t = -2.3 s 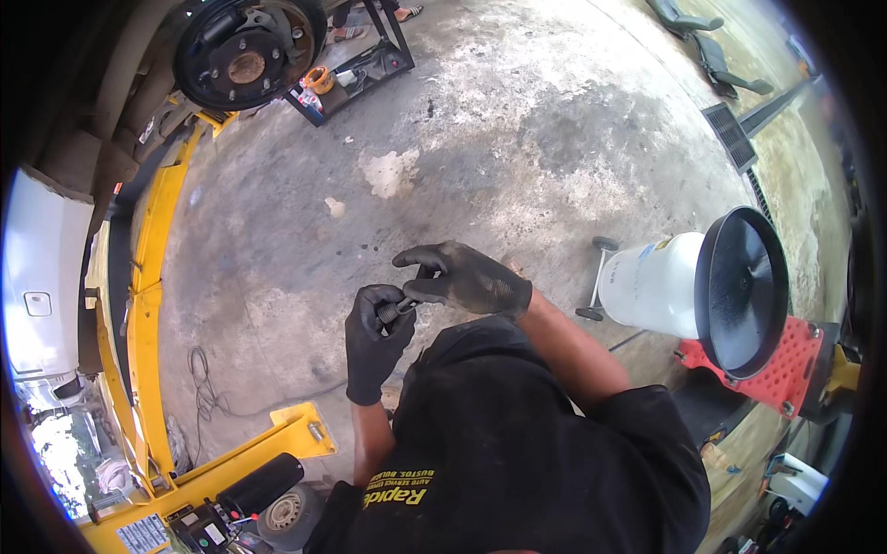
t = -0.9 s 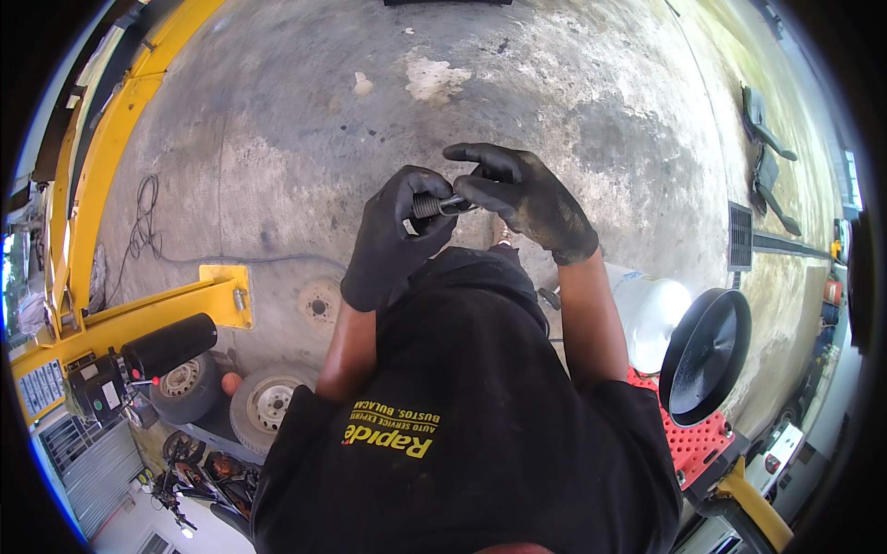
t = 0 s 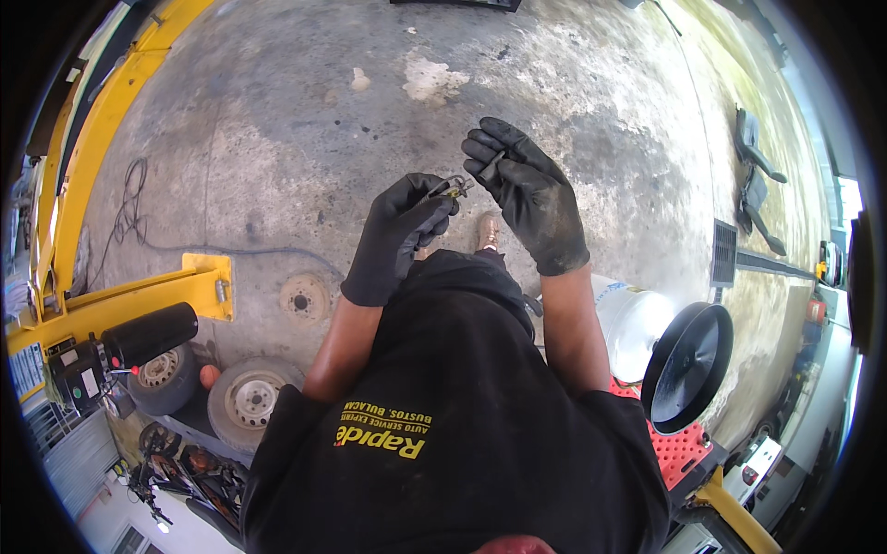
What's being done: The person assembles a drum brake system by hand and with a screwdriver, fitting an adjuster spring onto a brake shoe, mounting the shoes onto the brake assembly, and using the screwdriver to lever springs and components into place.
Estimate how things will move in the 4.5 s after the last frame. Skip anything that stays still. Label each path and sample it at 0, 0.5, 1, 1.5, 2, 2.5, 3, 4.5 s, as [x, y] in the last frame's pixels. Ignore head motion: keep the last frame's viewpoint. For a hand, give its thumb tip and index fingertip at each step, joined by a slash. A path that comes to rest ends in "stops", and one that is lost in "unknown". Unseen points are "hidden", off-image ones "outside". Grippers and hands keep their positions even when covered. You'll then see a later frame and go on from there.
brake adjuster with coil spring: [443, 191] [457, 183] [447, 187] [446, 196] [507, 158] [491, 137] [373, 70] outside
left hand: [441, 198]/[444, 193] [447, 188]/[451, 185] [433, 193]/[437, 190] [442, 214]/[440, 186] [502, 173]/[497, 161] [486, 141]/[486, 137] [360, 76]/[368, 75] outside
right hand: [511, 160]/[488, 125] [520, 156]/[509, 119] [490, 165]/[483, 125] [495, 186]/[479, 171] [545, 156]/[536, 144] [516, 132]/[508, 125] [395, 67]/[383, 53] outside

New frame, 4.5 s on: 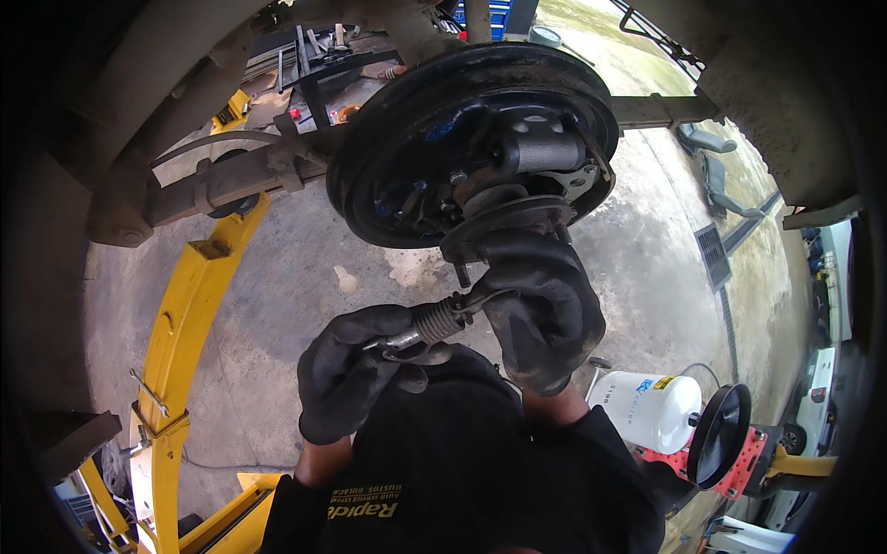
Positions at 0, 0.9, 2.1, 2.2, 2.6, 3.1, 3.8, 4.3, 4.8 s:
brake adjuster with coil spring: [438, 321] [439, 264] [430, 237] [430, 236] [439, 213] [550, 217] [500, 177] [498, 173] [458, 163]
left hand: [386, 351]/[396, 314] [400, 324]/[388, 269] [374, 274]/[372, 239] [375, 270]/[375, 237] [400, 259]/[397, 221] [447, 193]/[449, 176] [439, 200]/[450, 166] [445, 185]/[444, 156] [405, 200]/[412, 166]
right hand: [483, 293]/[496, 268] [485, 244]/[504, 205] [655, 198]/[665, 168] [662, 196]/[675, 166] [577, 166]/[634, 128] [564, 166]/[620, 130] [551, 180]/[638, 140] [634, 164]/[619, 140] [624, 166]/[619, 141]

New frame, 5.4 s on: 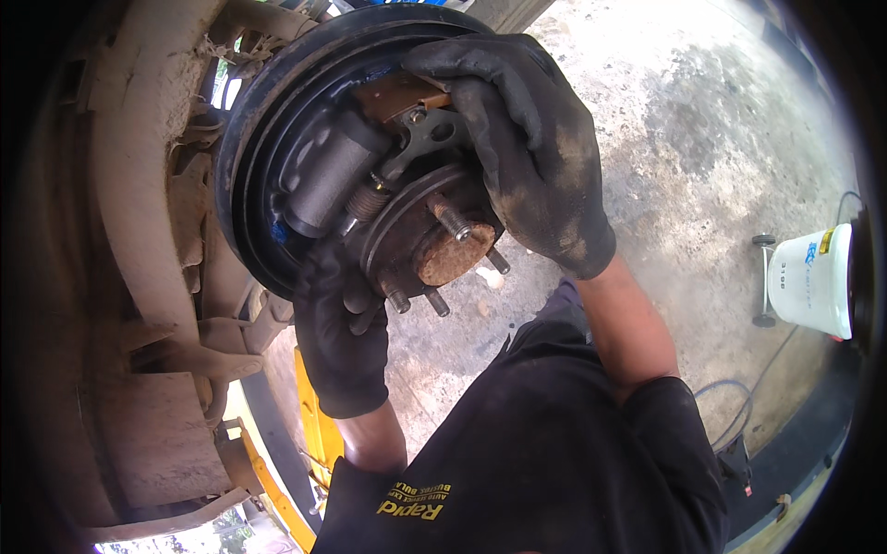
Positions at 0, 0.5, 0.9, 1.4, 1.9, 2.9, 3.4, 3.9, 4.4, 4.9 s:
brake adjuster with coil spring: [367, 202] [382, 205] [391, 210] [391, 209] [389, 208] [385, 210] [396, 199] [395, 197] [397, 192] [396, 189]
curved brake shoe with lever: [427, 114] [441, 105] [460, 104] [465, 108] [463, 107] [460, 107] [468, 96] [424, 104] [442, 92] [445, 87]
left hand: [326, 266]/[325, 225] [336, 264]/[343, 233] [354, 273]/[354, 243] [345, 264]/[359, 244] [346, 268]/[352, 242] [340, 266]/[337, 229] [359, 249]/[348, 223] [364, 242]/[351, 216] [371, 244]/[357, 220] [366, 240]/[355, 212]
right hand: [465, 98]/[439, 61] [519, 130]/[501, 117] [517, 134]/[530, 50] [487, 138]/[502, 67] [499, 136]/[506, 74] [492, 135]/[509, 74] [514, 134]/[510, 69] [482, 110]/[466, 47] [467, 119]/[469, 40] [470, 116]/[472, 41]

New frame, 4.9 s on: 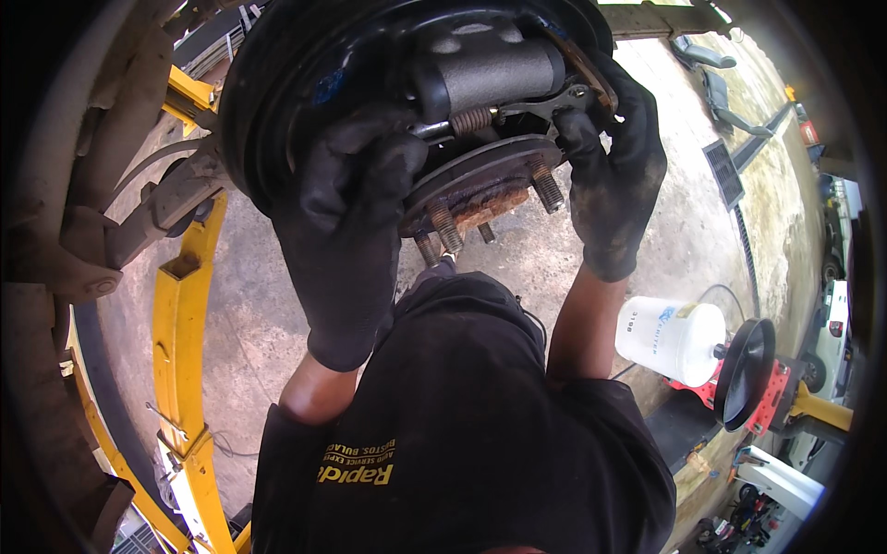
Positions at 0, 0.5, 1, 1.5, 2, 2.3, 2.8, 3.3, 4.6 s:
brake adjuster with coil spring: [470, 120] [477, 121] [476, 117] [474, 115] [465, 115] [451, 120] [471, 114] [472, 113] [479, 107]
left hand: [398, 153]/[394, 115] [412, 159]/[406, 122] [389, 167]/[402, 115] [407, 155]/[411, 116] [386, 166]/[406, 115] [386, 157]/[387, 107] [381, 170]/[402, 121] [380, 152]/[388, 115] [352, 202]/[363, 153]
right hand: [565, 108]/[598, 61] [566, 108]/[594, 62] [644, 142]/[649, 110] [657, 32]/[605, 24] [589, 159]/[545, 100] [557, 146]/[499, 81] [467, 218]/[455, 179] [439, 184]/[443, 140] [417, 161]/[432, 127]

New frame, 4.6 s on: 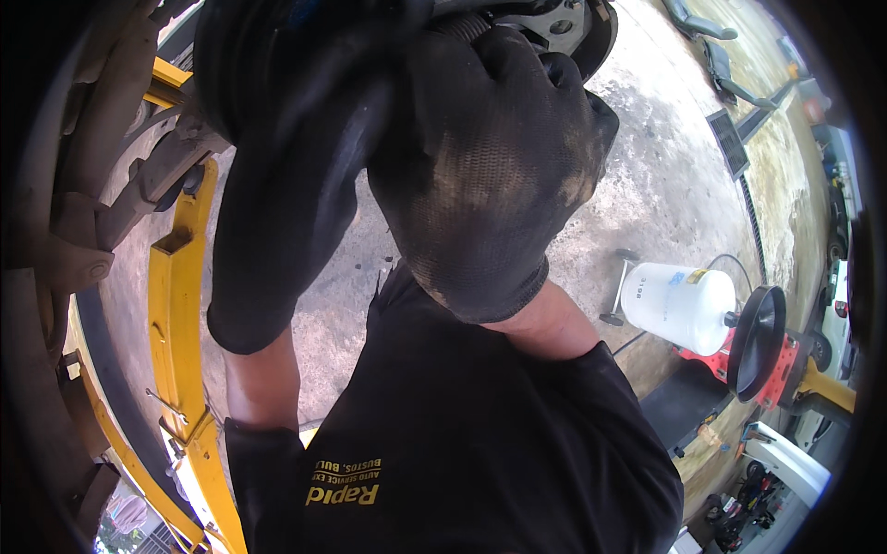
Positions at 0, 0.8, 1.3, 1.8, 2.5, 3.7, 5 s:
left hand: [335, 135]/[346, 83] [401, 139]/[454, 87] [507, 102]/[498, 22] [440, 122]/[456, 70] [472, 110]/[487, 45] [492, 75]/[507, 35] [467, 70]/[466, 38]
right hand: [405, 87]/[418, 45] [455, 131]/[490, 64] [587, 79]/[570, 54] [648, 3]/outside [574, 104]/[516, 46] [590, 26]/[588, 2] [582, 30]/[590, 19]

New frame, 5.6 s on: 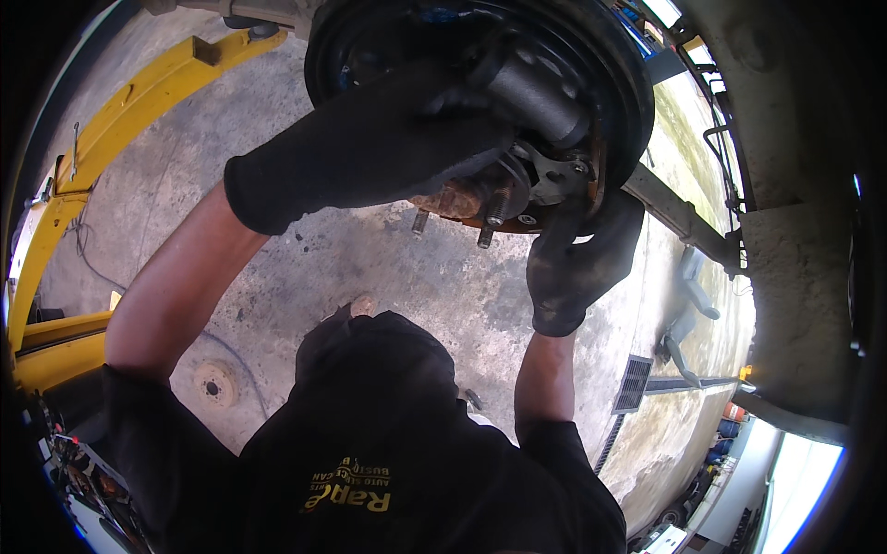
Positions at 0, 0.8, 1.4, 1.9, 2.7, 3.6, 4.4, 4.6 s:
brake adjuster with coil spring: hidden hidden hidden hidden [491, 143] [488, 130] [486, 137] [479, 129]
left hand: [494, 155]/[499, 126] [480, 170]/[510, 120] [486, 171]/[513, 133] [483, 164]/[511, 137] [404, 149]/[444, 113] [409, 109]/[431, 83] [392, 131]/[431, 97] [394, 111]/[418, 88]
right hand: [582, 196]/[599, 182] [577, 183]/[600, 163] [560, 168]/[617, 147] [582, 171]/[608, 150] [575, 185]/[596, 177] [584, 189]/[589, 184] stops

